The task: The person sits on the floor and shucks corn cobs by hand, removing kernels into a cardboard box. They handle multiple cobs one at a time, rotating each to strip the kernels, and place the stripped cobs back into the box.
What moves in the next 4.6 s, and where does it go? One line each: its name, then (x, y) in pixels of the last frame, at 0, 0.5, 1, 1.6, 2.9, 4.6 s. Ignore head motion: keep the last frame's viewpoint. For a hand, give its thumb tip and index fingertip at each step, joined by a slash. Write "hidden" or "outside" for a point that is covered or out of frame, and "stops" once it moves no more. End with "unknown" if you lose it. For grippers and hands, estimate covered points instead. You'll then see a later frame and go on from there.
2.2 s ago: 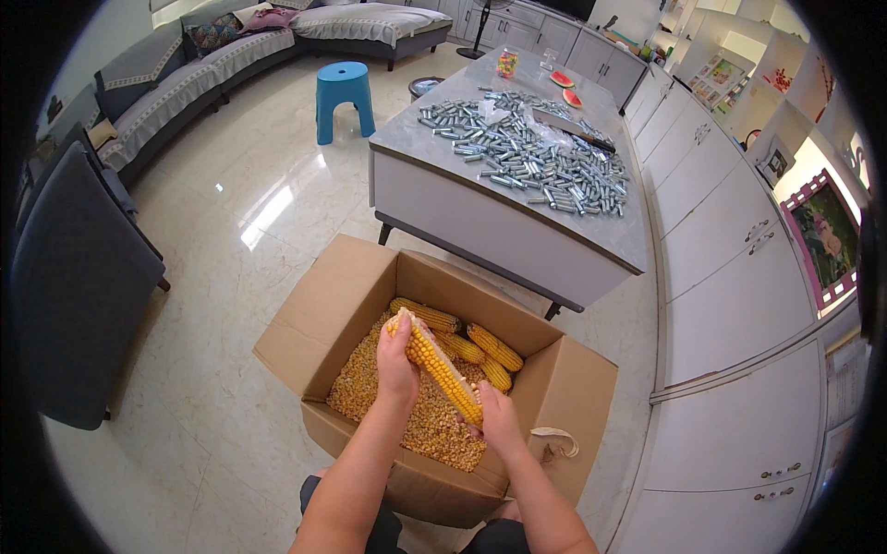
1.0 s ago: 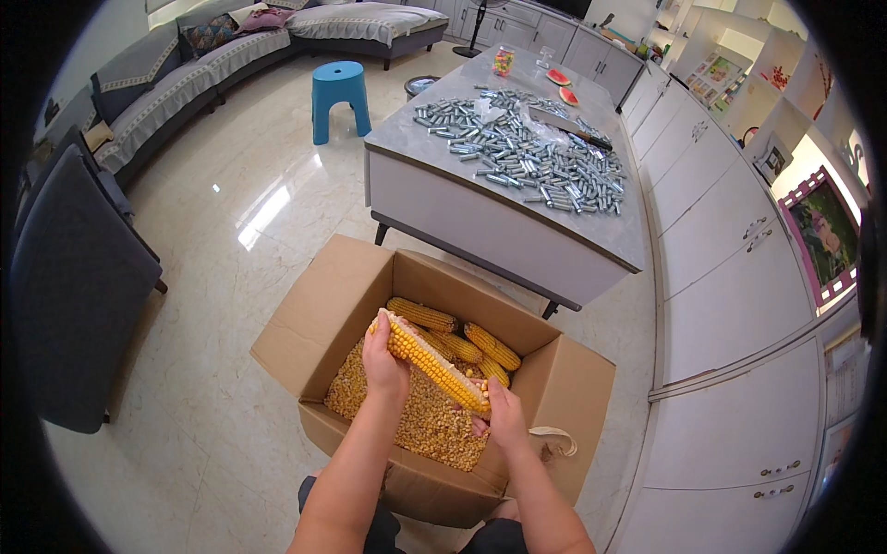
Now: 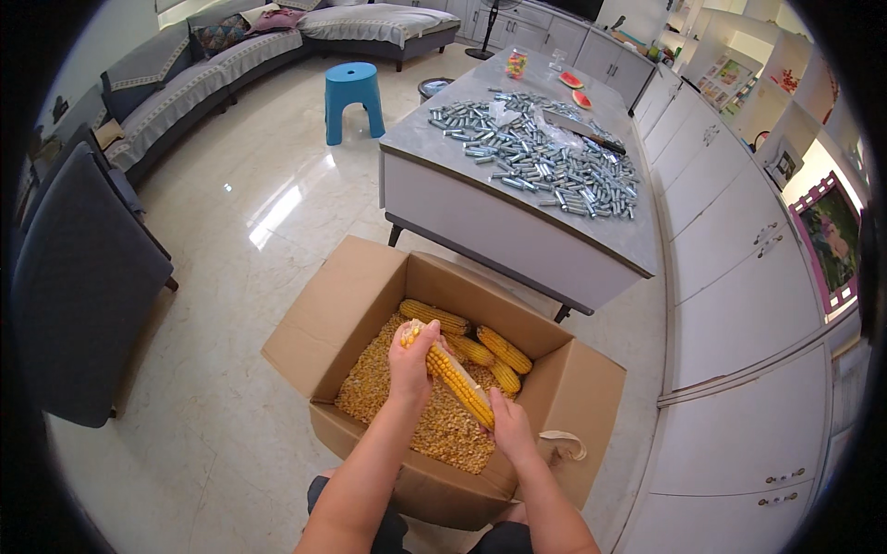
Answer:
left hand: (434, 325)/(429, 332) (418, 318)/(427, 326) (433, 323)/(428, 326) (442, 327)/(424, 320) (452, 333)/(448, 329) (445, 334)/(442, 331)

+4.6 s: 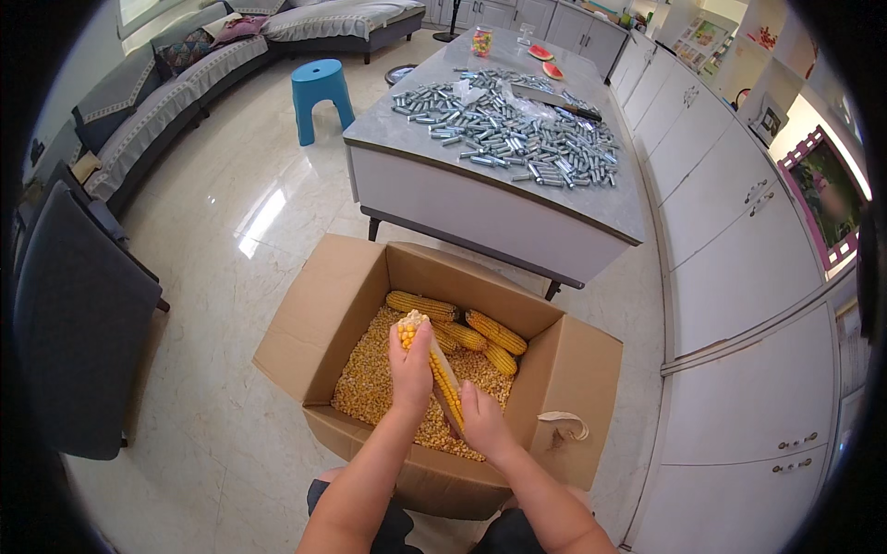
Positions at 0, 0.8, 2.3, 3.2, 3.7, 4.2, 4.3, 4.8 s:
partly shelled yellow corn cob: (439, 373) (420, 364) (440, 357) stops
left hand: (422, 324)/(420, 322) (383, 316)/(386, 313) (389, 309)/(411, 307) (394, 310)/(418, 315) (426, 327)/(414, 314) (437, 332)/(416, 319) stops
right hand: (465, 384)/(455, 394) (465, 387)/(450, 401) (486, 373)/(476, 362) (475, 377)/(474, 406) stops

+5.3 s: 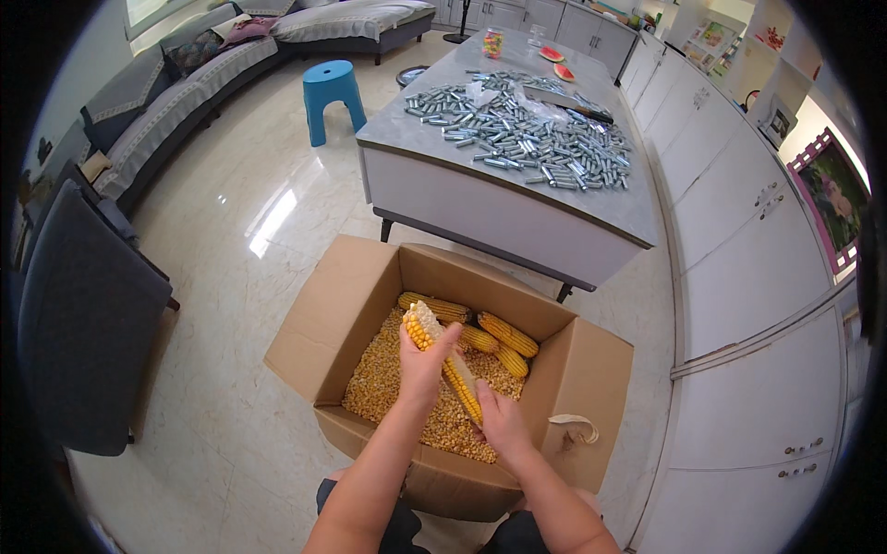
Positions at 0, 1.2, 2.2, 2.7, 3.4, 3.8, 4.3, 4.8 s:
partly shelled yellow corn cob: (450, 363) (470, 381) (442, 366) (436, 362) (424, 359) (426, 361) (423, 360) (428, 370)
left hand: (452, 327)/(433, 320) (466, 340)/(465, 340) (415, 320)/(421, 315) (399, 318)/(408, 314) (382, 318)/(392, 316) (385, 318)/(392, 318) (373, 319)/(382, 315) (375, 330)/(385, 322)
right hand: (481, 385)/(472, 404) (488, 374)/(471, 400) (469, 386)/(461, 398) (475, 384)/(464, 398) (475, 390)/(462, 396) (481, 384)/(470, 394) (485, 384)/(464, 382) (493, 395)/(471, 392)

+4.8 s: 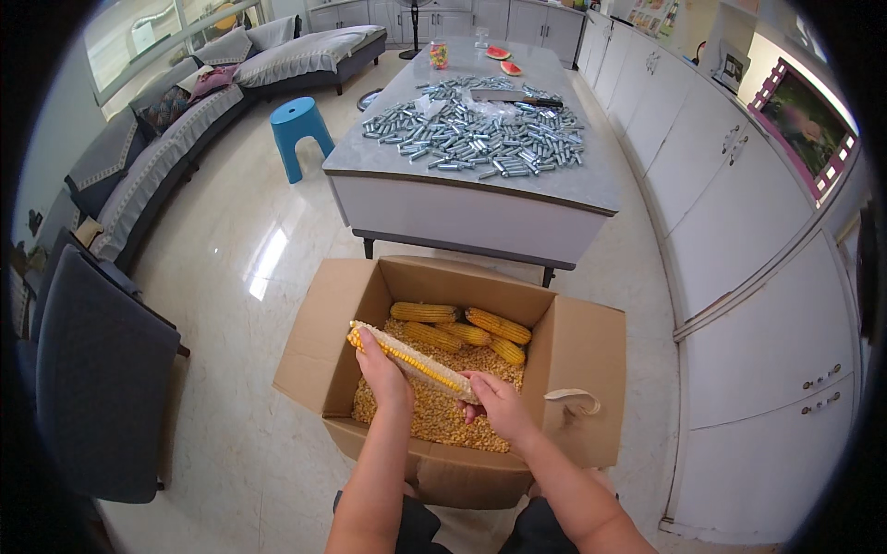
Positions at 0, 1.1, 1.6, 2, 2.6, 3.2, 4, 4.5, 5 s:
partly shelled yellow corn cob: (414, 361) (432, 368) (453, 377) (448, 384) (458, 395) (464, 408) (467, 412) (469, 413) (476, 415)
left hand: (361, 332)/(372, 326) (417, 361)/(432, 357) (438, 375)/(456, 374) (428, 376)/(453, 387) (441, 388)/(462, 404) (448, 395)/(470, 417) (454, 396)/(478, 422) (459, 400)/(478, 422) (469, 407)/(483, 425)
right hand: (476, 375)/(458, 377) (455, 397)/(465, 400) (454, 405)/(471, 416) (453, 408)/(468, 412) (465, 396)/(476, 404) (476, 389)/(486, 398) (495, 375)/(487, 381) (497, 373)/(487, 378) (503, 366)/(491, 381)

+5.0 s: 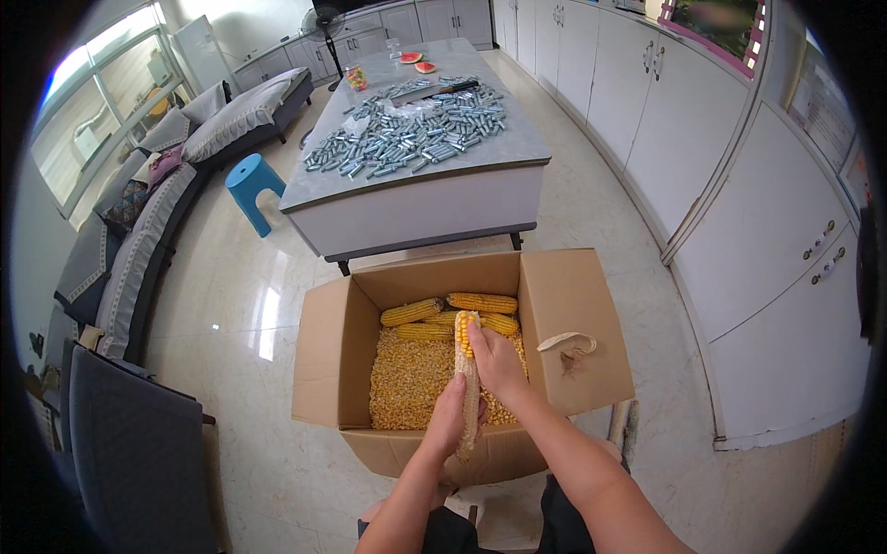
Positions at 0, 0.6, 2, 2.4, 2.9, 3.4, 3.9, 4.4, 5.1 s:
right hand: (474, 325)/(473, 346) (474, 332)/(471, 351) (472, 327)/(466, 342) (465, 330)/(468, 340) (482, 317)/(466, 326) stops

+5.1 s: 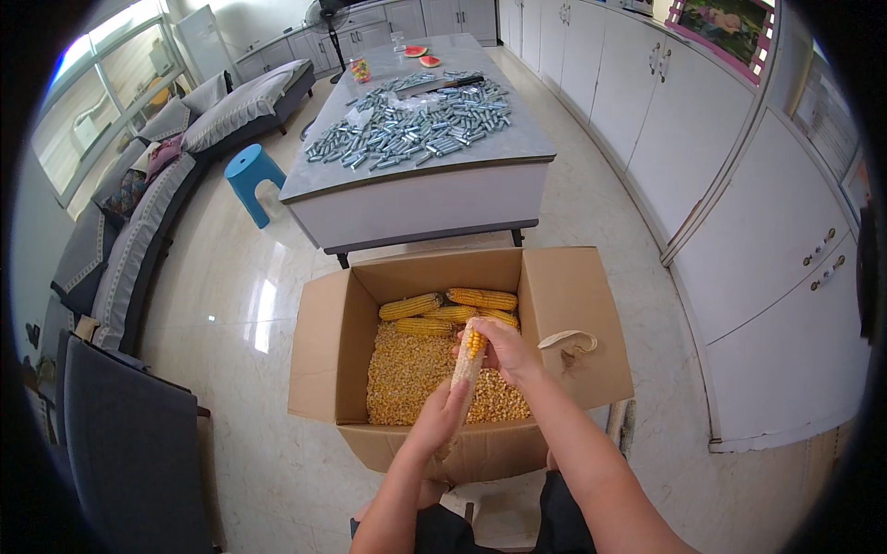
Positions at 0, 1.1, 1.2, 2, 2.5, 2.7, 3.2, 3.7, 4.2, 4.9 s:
left hand: (464, 383)/(467, 391) (464, 381)/(462, 390) (466, 382)/(463, 391) (451, 374)/(470, 398) (449, 374)/(471, 399) (442, 371)/(467, 396) (455, 373)/(473, 398) (453, 376)/(473, 399) (464, 382)/(470, 391) (467, 381)/(462, 388)
right hand: (476, 321)/(468, 327) (458, 337)/(466, 322) (457, 338)/(467, 322) (467, 326)/(467, 313) (471, 328)/(471, 309) (474, 327)/(471, 311) (480, 315)/(472, 318) (483, 318)/(472, 316) (468, 323)/(472, 332) (456, 332)/(471, 323)

